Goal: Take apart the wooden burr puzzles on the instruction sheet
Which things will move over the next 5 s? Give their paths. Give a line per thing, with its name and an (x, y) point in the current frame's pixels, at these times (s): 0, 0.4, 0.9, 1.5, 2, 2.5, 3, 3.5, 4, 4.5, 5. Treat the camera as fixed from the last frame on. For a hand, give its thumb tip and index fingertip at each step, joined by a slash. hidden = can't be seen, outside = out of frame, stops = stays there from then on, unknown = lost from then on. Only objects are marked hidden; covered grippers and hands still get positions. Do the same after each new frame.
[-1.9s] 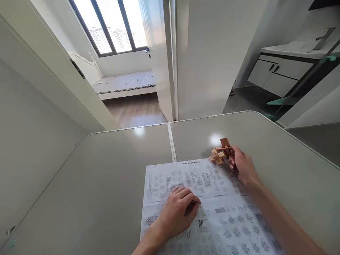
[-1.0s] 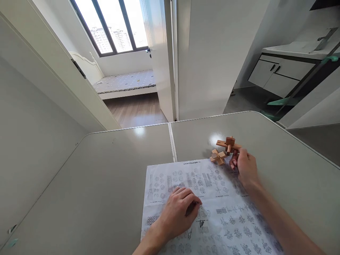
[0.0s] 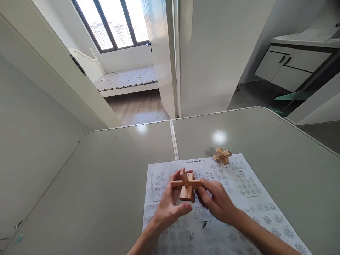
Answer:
brown slotted wooden slat marked 1: (185, 178) (186, 180) (185, 180) (184, 180) (184, 180) (183, 181) (185, 183) (186, 190) (182, 190) (185, 191) (187, 188)
brown slotted wooden slat marked 2: (187, 183) (187, 185) (187, 184) (187, 184) (186, 183) (186, 186) (186, 185) (181, 191) (189, 185) (192, 188) (191, 186)
brown slotted wooden slat marked 3: (186, 190) (187, 192) (187, 191) (187, 190) (187, 189) (186, 190) (185, 185) (184, 184) (181, 181) (181, 185) (179, 184)
left hand: (189, 208)/(184, 169) (188, 206)/(185, 173) (188, 205)/(184, 172) (191, 206)/(183, 173) (192, 204)/(180, 173) (190, 201)/(181, 173) (194, 201)/(180, 169) (193, 204)/(181, 169) (180, 187)/(177, 171) (181, 188)/(182, 173) (180, 188)/(181, 173)
right hand: (198, 188)/(202, 200) (195, 189)/(202, 200) (195, 188)/(200, 199) (194, 187)/(197, 194) (195, 186)/(196, 193) (195, 189)/(198, 198) (197, 188)/(188, 186) (195, 191)/(188, 189) (187, 206)/(186, 171) (187, 208)/(186, 173) (189, 205)/(188, 173)

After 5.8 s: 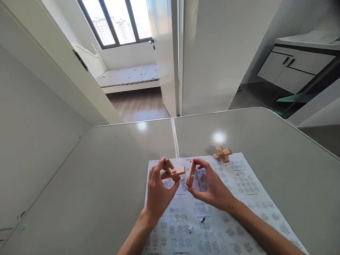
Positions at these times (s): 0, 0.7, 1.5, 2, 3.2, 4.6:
brown slotted wooden slat marked 2: (174, 173) (176, 175) (187, 176) (188, 181) (188, 181) (180, 194)
brown slotted wooden slat marked 3: (172, 170) (174, 172) (185, 173) (185, 173) (186, 175) (176, 182)
left hand: (174, 177)/(164, 160) (181, 181)/(167, 160) (190, 190)/(190, 174) (191, 187)/(190, 177) (188, 183)/(192, 178) (177, 172)/(182, 182)
right hand: (190, 189)/(193, 161) (189, 190)/(183, 172) (194, 179)/(190, 177) (192, 183)/(190, 181) (192, 181)/(192, 182) (190, 192)/(190, 188)

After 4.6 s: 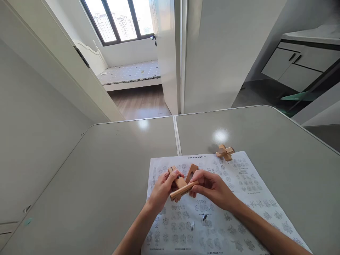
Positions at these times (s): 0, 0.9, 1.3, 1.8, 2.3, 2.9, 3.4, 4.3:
brown slotted wooden slat marked 2: (182, 191) (188, 206) (204, 185) (201, 181) (200, 180) (188, 184) (169, 170) (158, 162)
brown slotted wooden slat marked 3: (177, 179) (178, 183) (178, 179) (177, 175) (180, 175) (169, 169) (162, 171) (149, 174)
left hand: (179, 169)/(183, 179) (180, 171)/(181, 182) (181, 170)/(184, 180) (180, 172)/(173, 186) (180, 173)/(178, 172) (195, 194)/(195, 172) (175, 170)/(171, 160) (188, 183)/(191, 182)
right hand: (192, 189)/(192, 185) (195, 198)/(194, 194) (201, 166)/(197, 170) (201, 166)/(199, 169) (199, 167)/(198, 167) (196, 174)/(190, 168) (197, 171)/(193, 169) (220, 152)/(214, 151)

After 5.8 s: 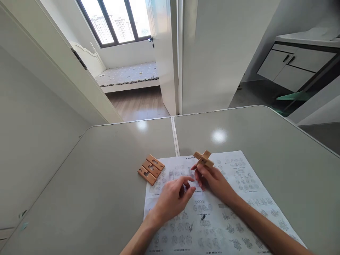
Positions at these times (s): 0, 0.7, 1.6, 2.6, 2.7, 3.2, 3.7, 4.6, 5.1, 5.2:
light wooden burr puzzle with square bars: (203, 161) (191, 182) (186, 178) (191, 193) (192, 194) (190, 187) (188, 188) (187, 189) (187, 185) (187, 184)
left hand: (193, 187)/(194, 185) (197, 197)/(192, 174) (190, 185)/(185, 168) (205, 223)/(196, 181) (205, 225)/(197, 182) (201, 210)/(192, 177) (198, 209)/(192, 178) (199, 213)/(192, 179) (197, 207)/(190, 171) (198, 206)/(188, 168)
right hand: (197, 165)/(193, 174) (189, 193)/(192, 200) (194, 174)/(192, 178) (194, 196)/(191, 202) (193, 198)/(192, 206) (190, 198)/(188, 199) (191, 196)/(191, 207) (188, 197)/(187, 201) (188, 191)/(196, 198) (189, 189)/(200, 194)

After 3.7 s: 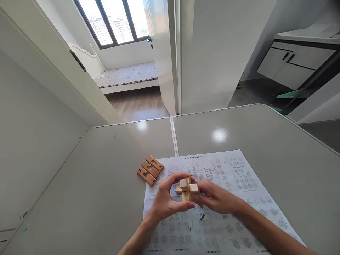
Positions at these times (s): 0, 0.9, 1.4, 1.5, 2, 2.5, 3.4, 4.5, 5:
light wooden burr puzzle with square bars: (186, 188) (185, 189) (185, 186) (185, 184) (186, 192) (185, 197) (188, 190) (184, 182) (183, 189)
left hand: (196, 210)/(191, 178) (197, 213)/(191, 179) (195, 207)/(188, 171) (197, 206)/(187, 169) (197, 213)/(195, 183) (189, 234)/(196, 186) (197, 214)/(192, 178) (175, 168)/(192, 174) (177, 170)/(190, 170)
right hand: (189, 196)/(190, 207) (187, 197)/(185, 201) (186, 191)/(195, 198) (188, 189)/(199, 194) (190, 200)/(193, 212) (193, 202)/(196, 215) (197, 179)/(203, 199) (194, 174)/(194, 176) (188, 188)/(179, 177)

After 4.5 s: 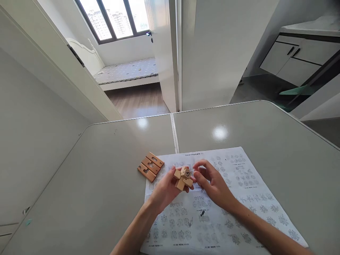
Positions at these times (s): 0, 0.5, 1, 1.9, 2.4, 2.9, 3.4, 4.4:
light wooden burr puzzle with square bars: (184, 178) (183, 185) (190, 180) (189, 181) (189, 181) (188, 180) (187, 182) (181, 181)
left hand: (175, 165)/(192, 171) (176, 167)/(190, 167) (193, 191)/(185, 165) (196, 194)/(195, 173) (195, 192)/(193, 174) (195, 191)/(193, 174) (198, 193)/(189, 170) (195, 199)/(182, 169)
right hand: (194, 171)/(194, 173) (188, 185)/(179, 173) (193, 176)/(189, 177) (192, 177)/(191, 181) (191, 175)/(192, 181) (191, 177)/(192, 180) (192, 187)/(185, 170) (192, 186)/(180, 176)

